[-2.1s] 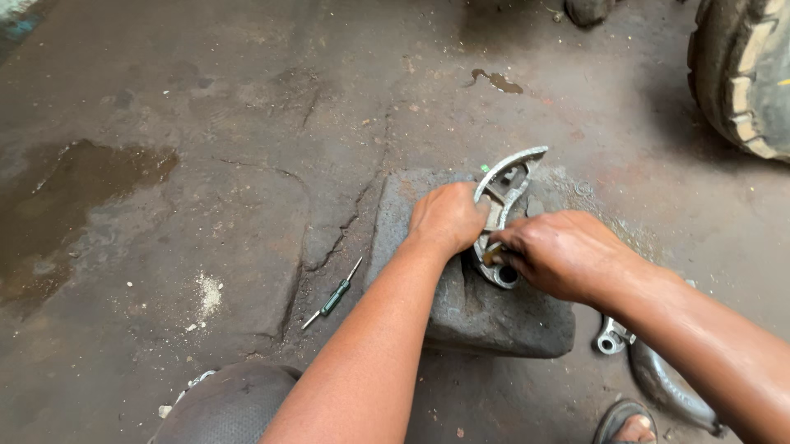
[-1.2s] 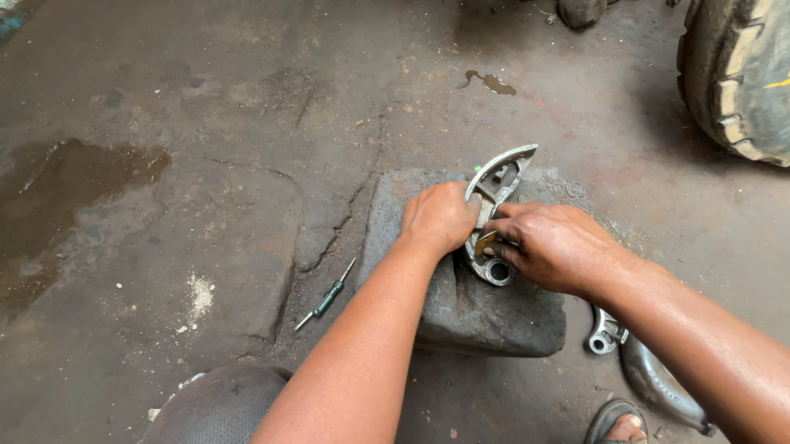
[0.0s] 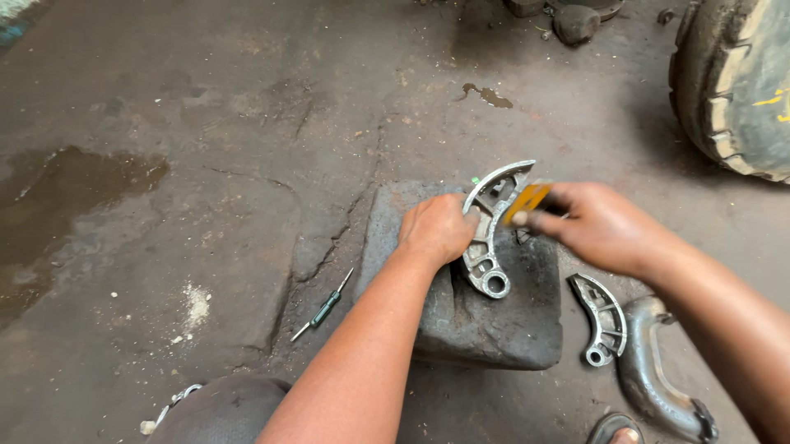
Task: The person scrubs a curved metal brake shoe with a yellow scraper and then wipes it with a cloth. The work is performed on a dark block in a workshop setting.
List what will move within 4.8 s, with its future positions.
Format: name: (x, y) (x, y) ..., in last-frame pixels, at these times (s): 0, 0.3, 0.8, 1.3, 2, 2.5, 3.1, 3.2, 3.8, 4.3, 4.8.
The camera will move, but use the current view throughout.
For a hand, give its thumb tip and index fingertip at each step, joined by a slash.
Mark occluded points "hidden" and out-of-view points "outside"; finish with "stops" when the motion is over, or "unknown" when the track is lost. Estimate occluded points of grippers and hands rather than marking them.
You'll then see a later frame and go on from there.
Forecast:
curved silver metal brake shoe: (484, 226) (484, 225) (483, 226) (484, 227) (486, 228) (485, 227) (485, 226) (486, 228) (507, 207) (509, 224) (491, 233)
small yellow scraper blade: (526, 203) (530, 196) (506, 230) (503, 225) (504, 226) (505, 225) (511, 211) (523, 201) (537, 181) (553, 176) (536, 200)
left hand: (474, 213)/(467, 210) (476, 214)/(470, 205) (474, 215)/(468, 206) (477, 216)/(472, 208) (479, 216)/(470, 207) (478, 216)/(473, 207) (477, 215)/(473, 206) (478, 215)/(471, 208) (503, 214)/(485, 181) (491, 237)/(456, 192) (479, 238)/(437, 217)
right hand: (515, 221)/(515, 212) (514, 217)/(521, 211) (504, 246)/(515, 237) (503, 248)/(507, 235) (497, 250)/(512, 253) (501, 249)/(513, 244) (506, 232)/(510, 220) (513, 217)/(521, 207) (536, 176)/(516, 184) (543, 174)/(538, 188) (525, 206)/(529, 207)

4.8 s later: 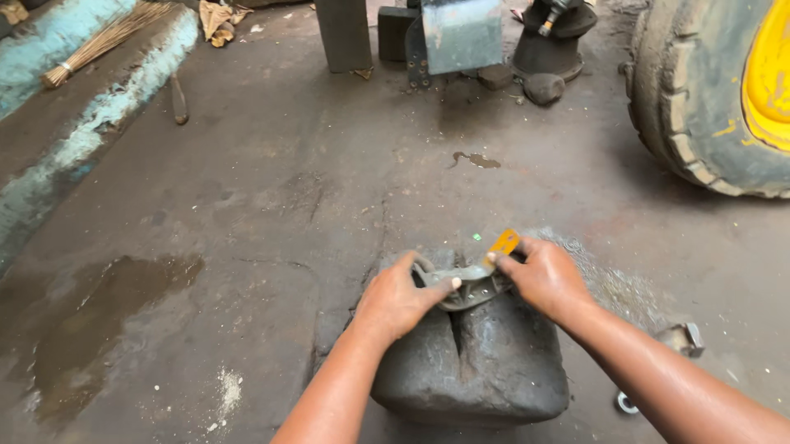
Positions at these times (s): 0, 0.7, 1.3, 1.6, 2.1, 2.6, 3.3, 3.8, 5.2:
left hand: (453, 290)/(421, 276) (450, 291)/(426, 268) (449, 286)/(431, 268) (446, 288)/(430, 268) (446, 287)/(426, 266) (446, 284)/(430, 264) (447, 282)/(431, 259) (446, 282)/(428, 259) (452, 285)/(435, 266)
right hand: (490, 256)/(499, 255) (490, 259)/(510, 265) (483, 256)/(494, 262) (485, 258)/(495, 268) (481, 254)/(486, 266) (483, 252)/(493, 265) (483, 251)/(487, 262) (480, 256)/(488, 272) (490, 247)/(509, 251)

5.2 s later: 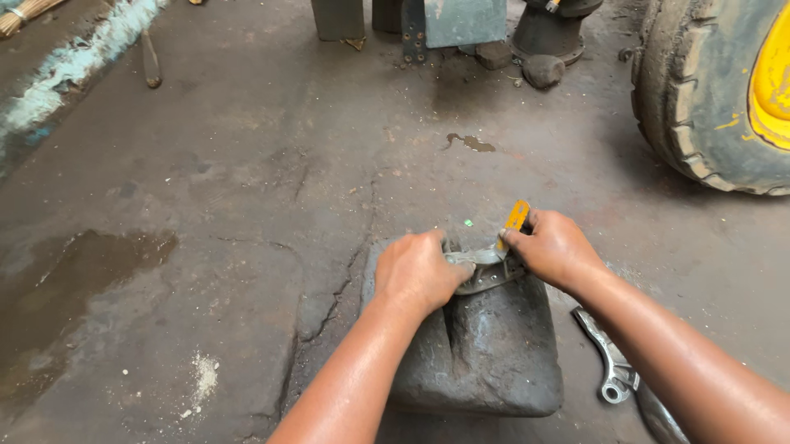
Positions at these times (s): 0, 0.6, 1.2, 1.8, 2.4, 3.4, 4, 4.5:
small yellow scraper blade: (512, 227) (512, 226) (513, 225) (514, 224) (508, 220) (513, 256) (498, 253) (499, 250)
left hand: (465, 272)/(445, 252) (467, 270)/(441, 252) (465, 270)/(442, 250) (466, 272)/(442, 251) (465, 272)/(440, 253) (475, 285)/(438, 275) (478, 286)/(464, 264) (476, 283)/(458, 258)
right hand: (502, 233)/(521, 238) (503, 233)/(522, 236) (502, 231)/(517, 236) (505, 234)/(520, 235) (502, 234)/(522, 234) (504, 267)/(516, 264) (491, 269)/(503, 258) (493, 269)/(504, 261)

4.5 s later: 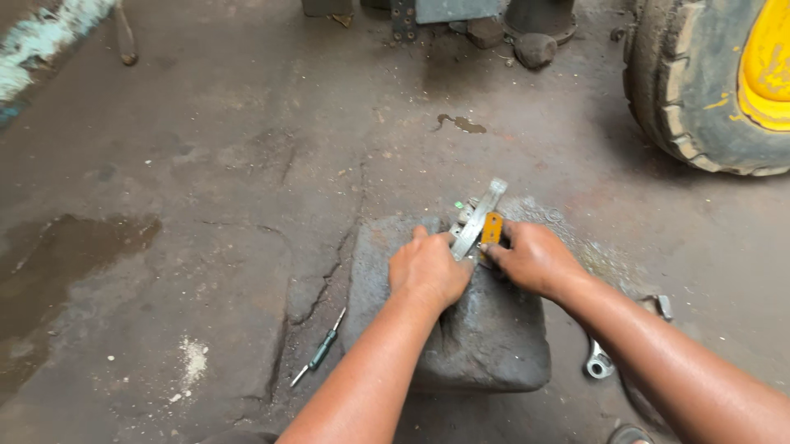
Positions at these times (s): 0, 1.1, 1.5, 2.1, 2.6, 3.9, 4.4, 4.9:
right hand: (485, 250)/(496, 242) (488, 239)/(505, 235) (486, 242)/(504, 240) (482, 243)/(489, 238) (479, 244)/(484, 237) (481, 243)/(489, 236) (480, 244)/(480, 242) (496, 238)/(510, 239)

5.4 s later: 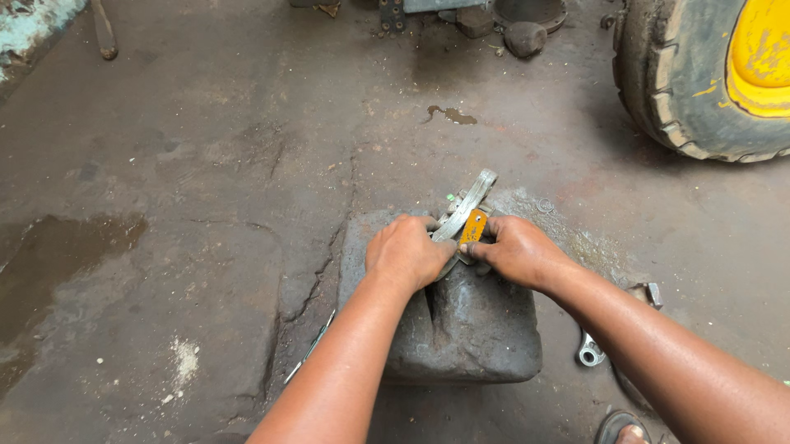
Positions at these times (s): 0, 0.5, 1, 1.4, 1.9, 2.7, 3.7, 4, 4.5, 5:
left hand: (450, 247)/(435, 225) (455, 244)/(437, 231) (457, 240)/(436, 227) (457, 244)/(439, 225) (454, 245)/(435, 227) (457, 243)/(437, 224) (458, 242)/(438, 229) (454, 230)/(437, 224) (458, 258)/(438, 235) (454, 253)/(433, 230)
right hand: (466, 249)/(476, 253) (465, 258)/(479, 250) (464, 250)/(474, 243) (467, 251)/(481, 240) (466, 252)/(473, 246) (466, 254)/(473, 246) (471, 251)/(479, 240) (460, 249)/(469, 242) (466, 250)/(476, 241) (469, 247)/(471, 236)

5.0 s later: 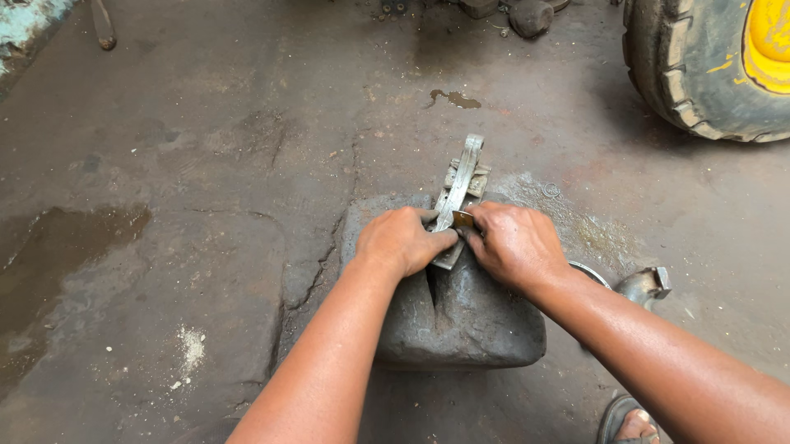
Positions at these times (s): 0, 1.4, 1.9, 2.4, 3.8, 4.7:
small yellow scraper blade: (463, 220) (467, 232) (442, 239) (444, 250) (450, 240) (447, 237)
left hand: (453, 239)/(433, 217) (448, 219)/(436, 218) (445, 216)/(432, 214) (450, 211)/(429, 223) stops
right hand: (469, 233)/(471, 222) (457, 249)/(459, 257) (438, 263)/(447, 254) (450, 263)/(451, 253) (445, 255)/(459, 251) (444, 255)/(453, 250)

